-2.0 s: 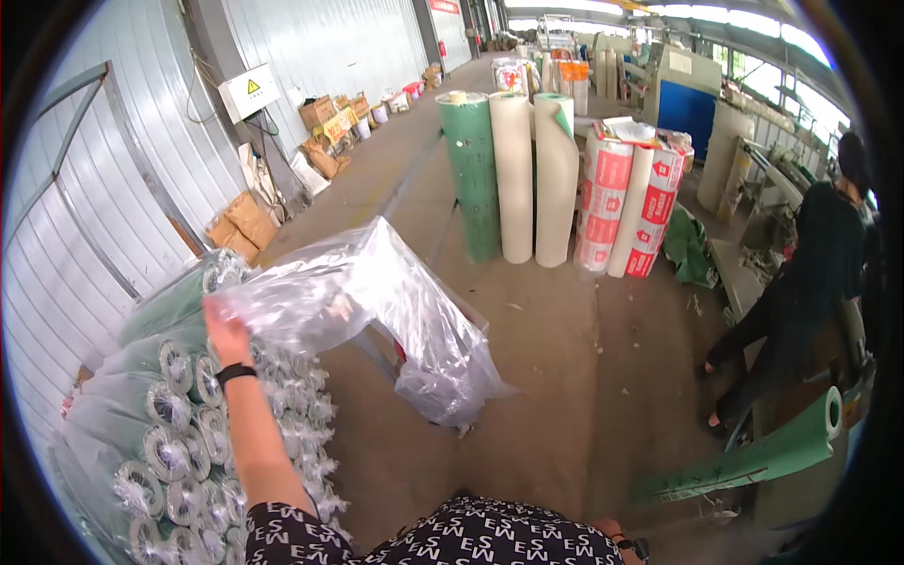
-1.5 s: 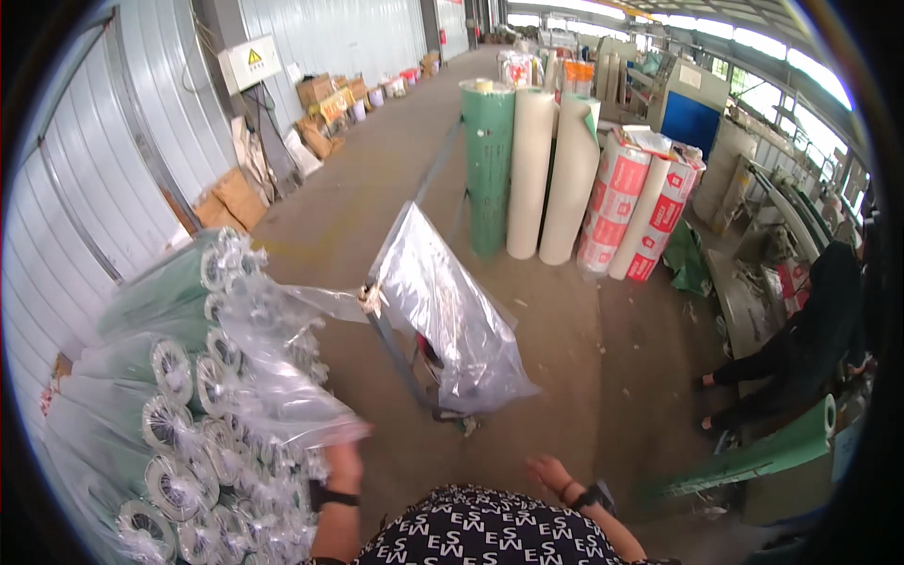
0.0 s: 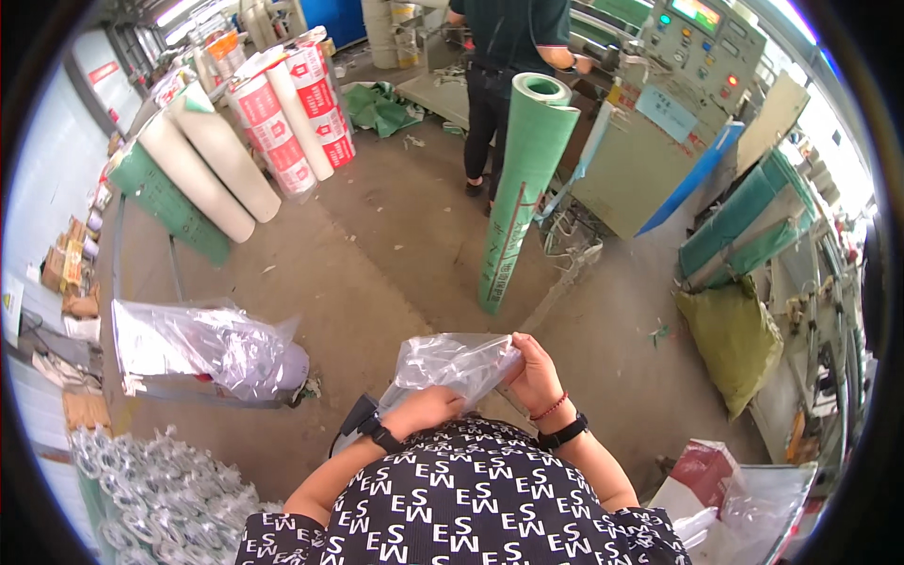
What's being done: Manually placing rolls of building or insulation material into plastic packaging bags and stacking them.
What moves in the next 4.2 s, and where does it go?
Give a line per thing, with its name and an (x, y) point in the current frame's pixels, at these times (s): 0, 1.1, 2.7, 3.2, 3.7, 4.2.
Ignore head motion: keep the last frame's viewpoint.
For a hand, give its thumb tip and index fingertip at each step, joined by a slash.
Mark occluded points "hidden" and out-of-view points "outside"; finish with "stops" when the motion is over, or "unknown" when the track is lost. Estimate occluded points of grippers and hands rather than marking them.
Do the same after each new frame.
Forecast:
clear plastic sleeve bag: (445, 367) (466, 348) (647, 444) (652, 301) (584, 265) (554, 273)
green printed material roll: (523, 186) (523, 186) (521, 187) (531, 260) (543, 350) (528, 321)
left hand: (461, 408)/(454, 411) (421, 354)/(431, 356) (510, 127)/(523, 119) (597, 292)/(587, 266) (539, 267)/(540, 235) (498, 336)/(497, 328)
right hand: (515, 338)/(510, 338) (521, 360)/(516, 361) (782, 534)/(786, 536) (651, 259)/(635, 242) (611, 303)/(593, 278) (616, 356)/(602, 356)

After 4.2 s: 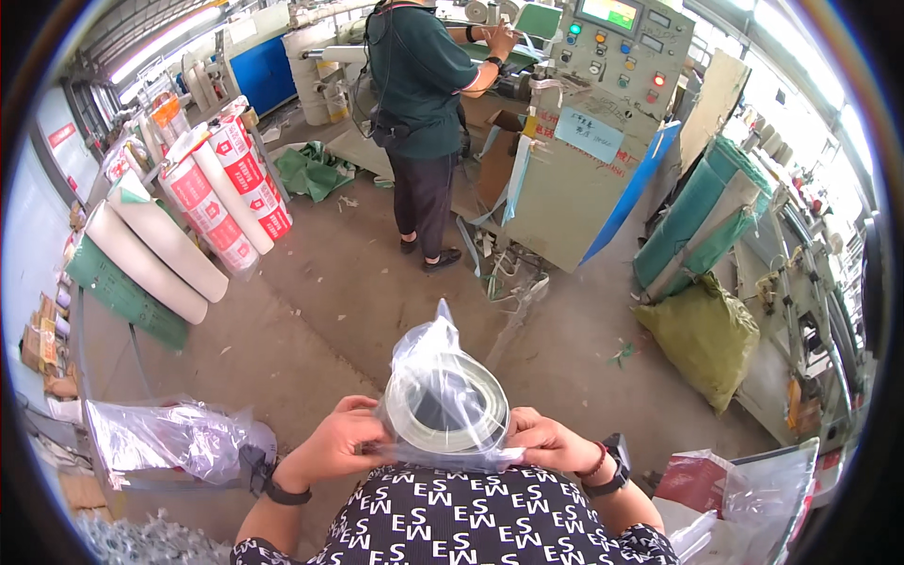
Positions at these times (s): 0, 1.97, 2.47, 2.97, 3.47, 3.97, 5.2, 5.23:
clear plastic sleeve bag: (438, 381) (411, 407) (313, 492) outside outside (297, 560) (403, 508) (406, 508)
green printed material roll: (446, 405) (417, 417) outside outside outside outside (407, 495) (409, 495)
left hand: (388, 451)/(386, 444) (352, 405)/(354, 409) (82, 371)/(66, 365) (176, 559)/(100, 445) outside/(264, 549) outside/(257, 525) (351, 510)/(347, 495) (351, 506)/(343, 486)
right hand: (516, 457)/(501, 457) (457, 379)/(450, 393) (380, 261)/(352, 259) (555, 559)/(613, 411) outside outside/(264, 522) outside outside/(392, 561)

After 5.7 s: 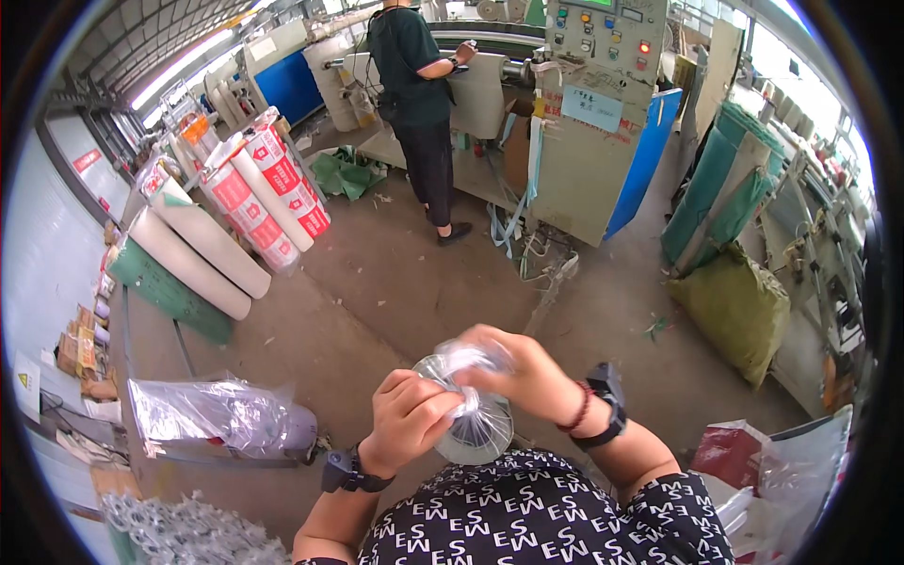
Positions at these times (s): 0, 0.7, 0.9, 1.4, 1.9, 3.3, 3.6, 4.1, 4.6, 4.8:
clear plastic sleeve bag: (469, 410) (438, 410) (420, 419) (368, 450) (304, 445) outside outside hidden outside hidden
green printed material roll: (470, 424) (445, 437) (425, 444) (369, 466) (316, 472) outside outside hidden outside hidden
left hand: (454, 407)/(456, 400) (444, 393)/(449, 377) (425, 389)/(425, 375) (403, 406)/(403, 388) (359, 419)/(343, 390) (330, 547)/(317, 525) (219, 563)/(210, 534) (120, 552)/(113, 545) outside outside
right hand: (463, 377)/(458, 354) (471, 396)/(469, 377) (458, 396)/(455, 374) (423, 422)/(400, 409) (410, 430)/(393, 410) (526, 345)/(522, 361) (414, 399)/(417, 406) (135, 496)/(132, 491) (143, 537)/(149, 535) (145, 548)/(154, 540)

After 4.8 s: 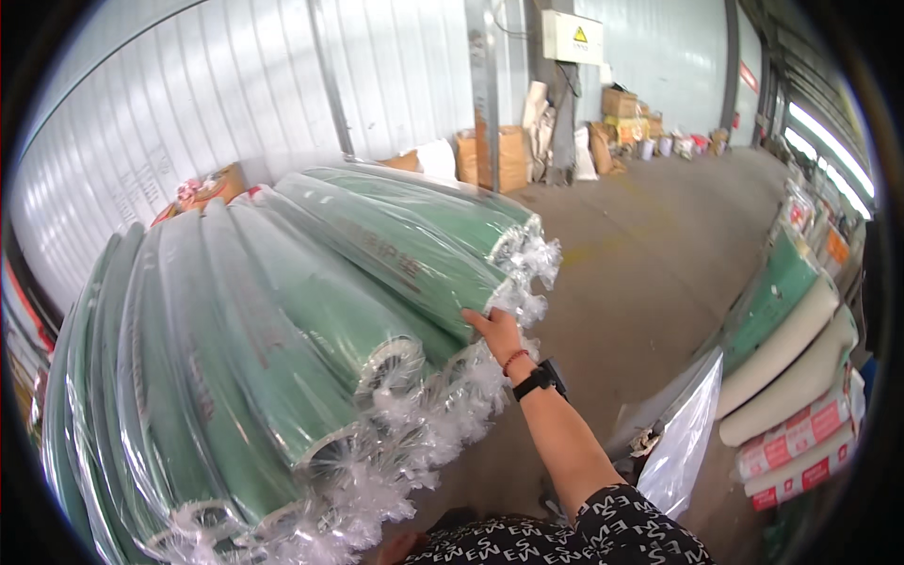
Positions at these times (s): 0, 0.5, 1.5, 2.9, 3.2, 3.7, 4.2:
clear plastic sleeve bag: (395, 258) (390, 286) hidden hidden hidden hidden hidden
green printed material roll: (395, 258) (390, 286) hidden hidden hidden hidden hidden
clear plastic sleeve bag: hidden hidden (667, 464) (471, 482) (502, 546) outside outside
left hand: (408, 533)/(414, 530) (462, 494)/(469, 496) (567, 497)/(569, 497) (365, 425)/(386, 396) (419, 448)/(452, 419) (568, 526)/(572, 518) unknown
right hand: (468, 312)/(483, 330) (470, 361)/(470, 351) (707, 512)/(703, 516) (537, 551)/(530, 547) outside outside unknown

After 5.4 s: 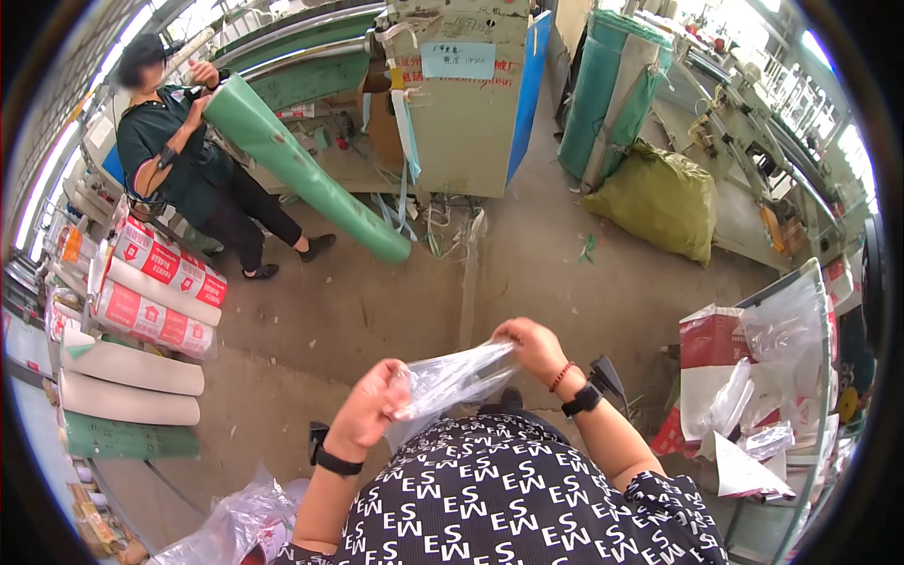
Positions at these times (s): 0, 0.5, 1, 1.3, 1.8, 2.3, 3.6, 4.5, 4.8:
clear plastic sleeve bag: (449, 381) (476, 346) (612, 325) (671, 347) (502, 278) (537, 338) (334, 400) (531, 355) (687, 384)
green printed material roll: (299, 169) (299, 169) (358, 210) (395, 218) (560, 332) (553, 333) (385, 396) (587, 321) (699, 409)
left hand: (405, 391)/(403, 376) (384, 323)/(387, 317) (334, 195)/(318, 168) (422, 243)/(403, 230) (556, 365)/(532, 315) (491, 427)/(489, 429) (447, 396)/(450, 405) (519, 357)/(511, 358) (609, 463)/(602, 465)
right hand: (510, 346)/(500, 337) (540, 318)/(529, 328) (785, 307)/(798, 301) (724, 209)/(723, 195) (562, 303)/(524, 291) (619, 336)/(599, 340) (441, 369)/(442, 372) (558, 289)/(547, 289) (716, 271)/(709, 295)

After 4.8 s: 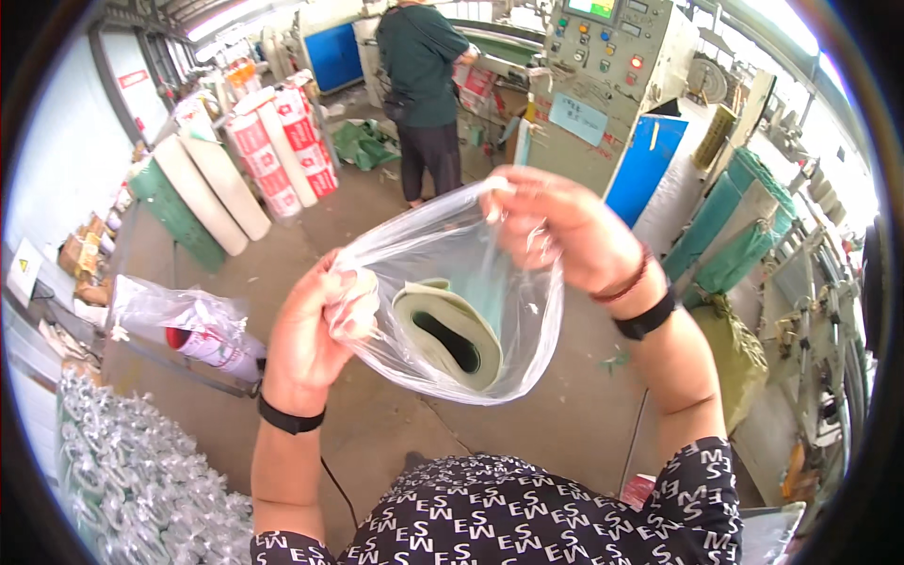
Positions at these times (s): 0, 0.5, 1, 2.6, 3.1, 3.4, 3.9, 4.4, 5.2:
clear plastic sleeve bag: (452, 297) (403, 373) (356, 353) (353, 447) (403, 370) (413, 360) (441, 409) (441, 418) (435, 415)
green printed material roll: (449, 336) (441, 429) (413, 428) (339, 373) (409, 349) (416, 349) (451, 431) (447, 444) (443, 440)
left hand: (354, 276)/(350, 273) (275, 324)/(264, 311) (275, 431)/(248, 308) (344, 369)/(412, 361) (390, 389)/(393, 389) (377, 336)/(376, 330) (434, 408)/(435, 403) (429, 418)/(439, 406) (424, 400)/(418, 378)
right hand: (505, 198)/(496, 218) (519, 281)/(514, 263) (464, 434)/(467, 291) (321, 484)/(310, 466) (431, 444)/(407, 437) (427, 425)/(405, 403) (443, 379)/(440, 354) (446, 416)/(452, 395) (446, 412)/(443, 389)

